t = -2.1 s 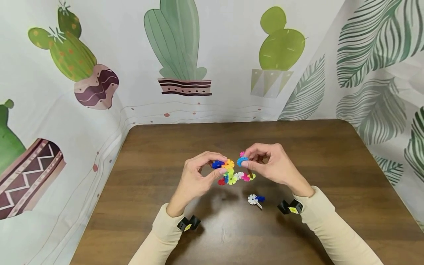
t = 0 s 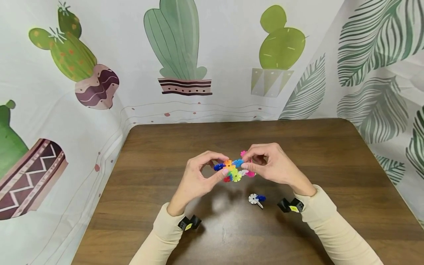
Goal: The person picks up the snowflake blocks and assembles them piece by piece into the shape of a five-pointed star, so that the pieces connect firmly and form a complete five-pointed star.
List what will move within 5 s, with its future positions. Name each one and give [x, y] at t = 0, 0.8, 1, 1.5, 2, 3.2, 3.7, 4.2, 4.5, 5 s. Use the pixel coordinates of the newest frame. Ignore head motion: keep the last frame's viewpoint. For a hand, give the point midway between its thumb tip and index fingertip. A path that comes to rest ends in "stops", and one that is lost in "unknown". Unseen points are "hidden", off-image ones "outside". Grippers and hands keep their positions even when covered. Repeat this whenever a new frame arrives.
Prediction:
light blue snowflake block: [239, 163] [231, 167] [230, 166] [231, 167] [231, 166] [232, 167] [231, 168] [233, 169] stops
white, pink and light blue block cluster: hidden hidden hidden [283, 173] [283, 173] [279, 174] [267, 158] [251, 162] [246, 165] [243, 166]
right hand: [243, 167] [244, 163] [250, 159] [271, 162] [285, 171] [282, 172] [270, 157] [259, 161] [255, 164] [252, 166]

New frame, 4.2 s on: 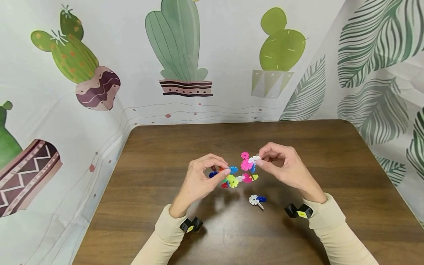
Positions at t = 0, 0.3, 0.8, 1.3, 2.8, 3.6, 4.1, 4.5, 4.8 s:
multicolored snowflake block assembly: [233, 181] [234, 182] [232, 183] [232, 185] [242, 189] stops
white, pink and light blue block cluster: [251, 163] [246, 166] [244, 167] [244, 170] [238, 171] [231, 172] stops
right hand: [260, 162] [256, 165] [252, 167] [250, 171] [242, 177] [250, 161] [250, 163] [252, 165] [254, 161]

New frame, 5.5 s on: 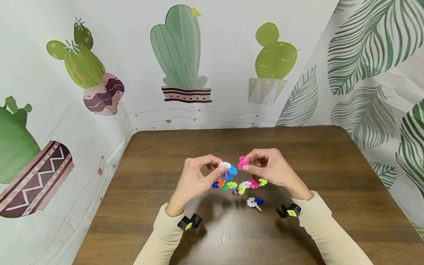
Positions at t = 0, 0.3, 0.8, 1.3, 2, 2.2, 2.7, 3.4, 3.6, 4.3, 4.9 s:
multicolored snowflake block assembly: [237, 186] [236, 185] [236, 186] [240, 183] [237, 177] [237, 175] [236, 171] [254, 162] [257, 159] [260, 155] [255, 156]
white, pink and light blue block cluster: [228, 170] [227, 169] [228, 169] [230, 169] [225, 162] [223, 160] [220, 156] [230, 161] [232, 158] [235, 154] [229, 155]
pink snowflake block: [243, 164] [241, 170] [241, 170] [241, 169] [237, 162] [236, 159] [232, 154] [242, 157] [244, 153] [248, 149] [242, 150]
left hand: [226, 169] [225, 167] [227, 168] [228, 168] [222, 162] [221, 160] [216, 156] [219, 155] [221, 157] [241, 167] [237, 161]
right hand: [245, 168] [243, 173] [243, 174] [243, 172] [251, 160] [252, 162] [258, 159] [276, 148] [280, 145] [287, 141] [280, 141]

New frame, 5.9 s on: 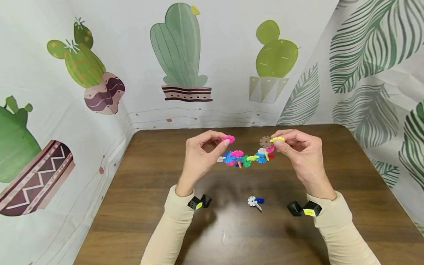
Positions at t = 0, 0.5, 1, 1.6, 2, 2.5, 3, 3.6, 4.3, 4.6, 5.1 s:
multicolored snowflake block assembly: [252, 158] [250, 159] [248, 161] [248, 163] [248, 165] [247, 164] [253, 155] [241, 158] [223, 152] stops
light blue snowflake block: hidden hidden hidden hidden hidden hidden hidden [231, 152] [213, 148] stops
white, pink and light blue block cluster: [227, 158] hidden hidden hidden hidden [229, 171] [227, 152] [220, 144] [203, 140] stops
pink snowflake block: [238, 154] hidden hidden hidden hidden hidden [240, 148] [233, 142] [215, 139] stops
pink snowflake block: [228, 139] [245, 145] [247, 147] [249, 149] [249, 151] [247, 149] [260, 136] [253, 140] [235, 136] stops
left hand: [231, 141] [246, 148] [250, 150] [252, 153] [252, 155] [248, 151] [234, 149] [227, 146] [210, 142] stops
right hand: [276, 143] [273, 143] [269, 145] [269, 148] [269, 152] [266, 149] [278, 137] [274, 145] [262, 169] [254, 190] [255, 202]

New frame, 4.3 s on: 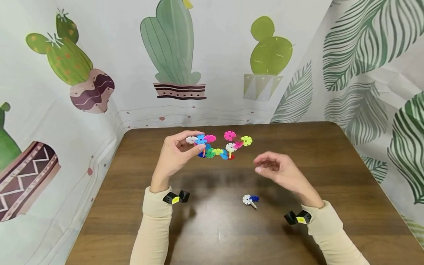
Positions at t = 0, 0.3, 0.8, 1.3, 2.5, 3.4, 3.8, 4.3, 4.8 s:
multicolored snowflake block assembly: [218, 152] [217, 152] [217, 152] [219, 152] [220, 158] [221, 158] [223, 160] [226, 163] [228, 165]
white, pink and light blue block cluster: [197, 140] [197, 140] [197, 141] [199, 141] [202, 143] [203, 144] [206, 146] [211, 149] [213, 151]
pink snowflake block: [210, 138] [211, 139] [210, 138] [212, 139] [215, 143] [217, 144] [220, 146] [225, 149] [227, 151]
pink snowflake block: [230, 135] [230, 136] [230, 136] [230, 136] [235, 143] [236, 144] [239, 147] hidden hidden
white and dark blue block cluster: [250, 200] [250, 200] [251, 197] [246, 186] [256, 151] [252, 159] [252, 150] [246, 148] [242, 149]
left hand: [205, 141] [205, 142] [205, 142] [206, 142] [210, 146] [211, 147] [214, 148] [218, 152] [221, 153]
right hand: [257, 167] [249, 189] [250, 201] [245, 189] [258, 148] [254, 151] [256, 141] [253, 142] [250, 145]

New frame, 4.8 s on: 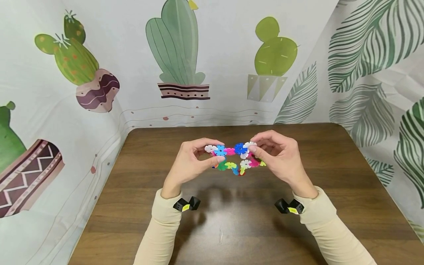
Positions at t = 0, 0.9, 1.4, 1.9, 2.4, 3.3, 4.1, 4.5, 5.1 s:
multicolored snowflake block assembly: [231, 166] [232, 167] [234, 166] [233, 165] [231, 163] [236, 164] [235, 175] stops
light blue snowflake block: hidden hidden hidden hidden [221, 156] [225, 158] [222, 170] stops
white, pink and light blue block cluster: [216, 151] [218, 150] [219, 150] [220, 151] [212, 145] [214, 147] [216, 169] [212, 167] [212, 166]
pink snowflake block: [230, 152] [232, 152] [232, 151] [234, 151] [225, 145] [226, 147] [221, 155] [218, 159] [220, 158]
pink snowflake block: hidden hidden hidden hidden [247, 144] [247, 145] [239, 155] [239, 154] [238, 157]
white and dark blue block cluster: [245, 149] [246, 151] [246, 149] [246, 150] [239, 139] [237, 141] [228, 156] [222, 151] [224, 150]
left hand: [224, 153] [227, 153] [228, 153] [229, 153] [221, 146] [222, 147] [229, 154] [219, 148] [218, 147]
right hand: [253, 146] [253, 148] [253, 149] [252, 150] [256, 142] [253, 148] [245, 160] stops

